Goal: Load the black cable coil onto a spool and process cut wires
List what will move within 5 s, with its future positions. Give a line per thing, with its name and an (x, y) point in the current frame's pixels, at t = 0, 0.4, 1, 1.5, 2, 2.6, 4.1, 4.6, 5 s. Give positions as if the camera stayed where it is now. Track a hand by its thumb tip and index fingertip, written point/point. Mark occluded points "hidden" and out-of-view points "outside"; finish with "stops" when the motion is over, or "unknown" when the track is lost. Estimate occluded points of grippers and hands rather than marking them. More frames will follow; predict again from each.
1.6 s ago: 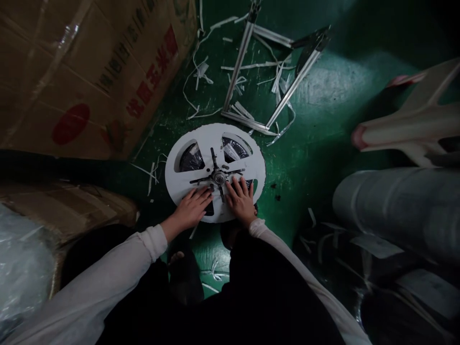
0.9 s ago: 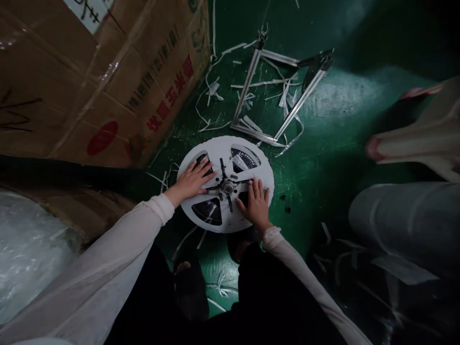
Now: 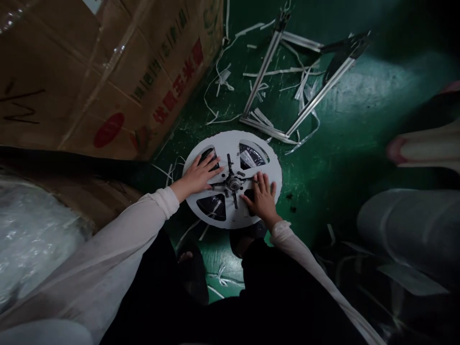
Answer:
small black fastener: (293, 209) (293, 209) (293, 209) (293, 209) (293, 209) (293, 209) (293, 209) (298, 204) (284, 210)
left hand: (210, 186)/(223, 169) (214, 192)/(222, 172) (210, 190)/(212, 175) (227, 218)/(224, 197) (230, 218)/(225, 197) (225, 216)/(229, 201) (216, 185)/(222, 167) (203, 183)/(206, 167) (214, 199)/(218, 186)
right hand: (241, 195)/(254, 175) (243, 195)/(258, 175) (232, 220)/(230, 216) (226, 198)/(222, 193) (213, 189)/(218, 191) (237, 197)/(232, 193) (240, 190)/(253, 174) (290, 202)/(301, 201) (289, 203)/(290, 203)

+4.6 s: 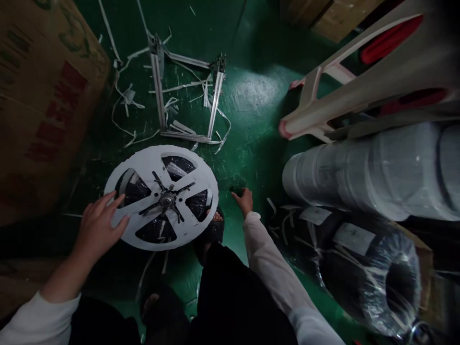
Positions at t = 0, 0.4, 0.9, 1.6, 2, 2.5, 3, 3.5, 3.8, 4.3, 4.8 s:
white spool with black cable coil: (162, 197) (162, 197) (162, 197) (162, 197) (162, 197) (162, 197) (162, 197) (162, 197) (162, 197) (169, 200) (158, 210)
small black fastener: (233, 189) (237, 194) (194, 224) (172, 193) (171, 188) (158, 196) hidden hidden hidden hidden hidden
small black fastener: (239, 193) (225, 204) (192, 233) (156, 213) (144, 215) (140, 214) (148, 210) (155, 226) (161, 224) (157, 223) (89, 261)
left hand: (130, 213)/(127, 194) (141, 226)/(142, 210) (187, 216)/(197, 218) (157, 208)/(168, 213) (141, 207)/(152, 209) (110, 210)/(143, 198) (150, 216)/(151, 205) (159, 225)/(157, 223) (163, 222)/(161, 224) (161, 220)/(161, 214) (99, 241)/(98, 237)
right hand: (234, 193)/(242, 189) (234, 195)/(235, 194) (195, 230)/(197, 222) (176, 200)/(175, 195) (176, 190)/(176, 189) (164, 194)/(156, 194) (155, 212)/(151, 207) (169, 208)/(165, 193) (182, 191)/(182, 186) (202, 154)/(200, 161) (189, 164)/(193, 167)

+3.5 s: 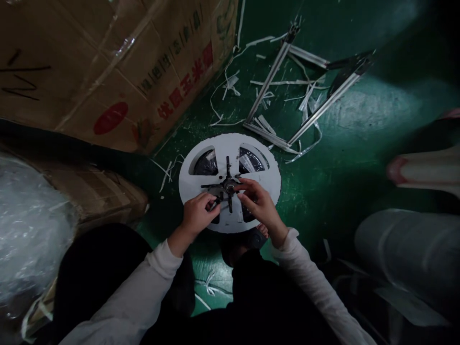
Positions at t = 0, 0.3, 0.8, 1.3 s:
white spool with black cable coil: (229, 183) (229, 183) (226, 185) (219, 190)
small black fastener: (213, 203) (216, 203) (211, 199) (165, 200)
left hand: (217, 205)/(216, 201) (218, 203)/(216, 204) (214, 200)/(215, 194) (177, 192)/(176, 189)
right hand: (237, 195)/(238, 180) (255, 186)/(254, 180) (280, 157)/(270, 163) (269, 162)/(268, 166)

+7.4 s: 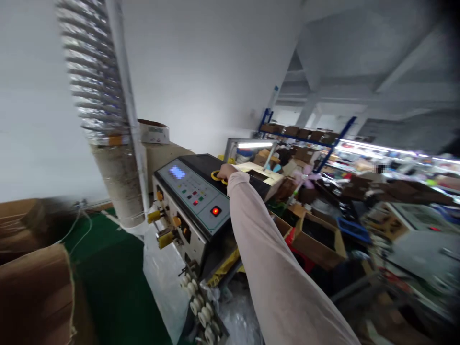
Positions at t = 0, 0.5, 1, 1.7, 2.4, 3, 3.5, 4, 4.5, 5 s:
yellow-handled scissors: (218, 176) outside hidden hidden hidden hidden hidden hidden hidden hidden
right hand: (216, 176)/(219, 174) outside/(368, 314) unknown

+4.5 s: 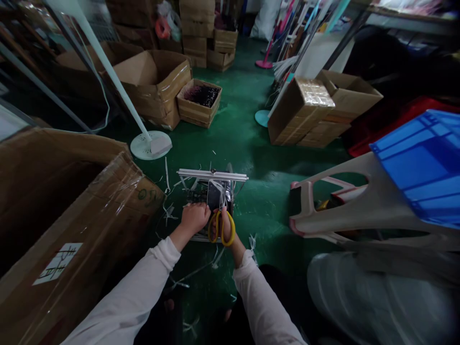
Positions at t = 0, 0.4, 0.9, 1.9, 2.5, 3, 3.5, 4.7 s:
yellow-handled scissors: (221, 219) (221, 222) (221, 221) (221, 223) (222, 223) (223, 218) (221, 225) (219, 233)
left hand: (207, 207)/(204, 210) (206, 216)/(204, 219) (208, 218)/(203, 221) (205, 231)/(204, 231) (208, 190)/(205, 195) (207, 218)/(204, 220) (209, 188)/(205, 195) (209, 190)/(205, 196)
right hand: (224, 205)/(215, 212) (225, 208)/(214, 215) (224, 208)/(214, 215) (224, 210)/(215, 218) (225, 209)/(215, 216) (224, 205)/(215, 212) (220, 212)/(215, 216) (224, 220)/(212, 223)

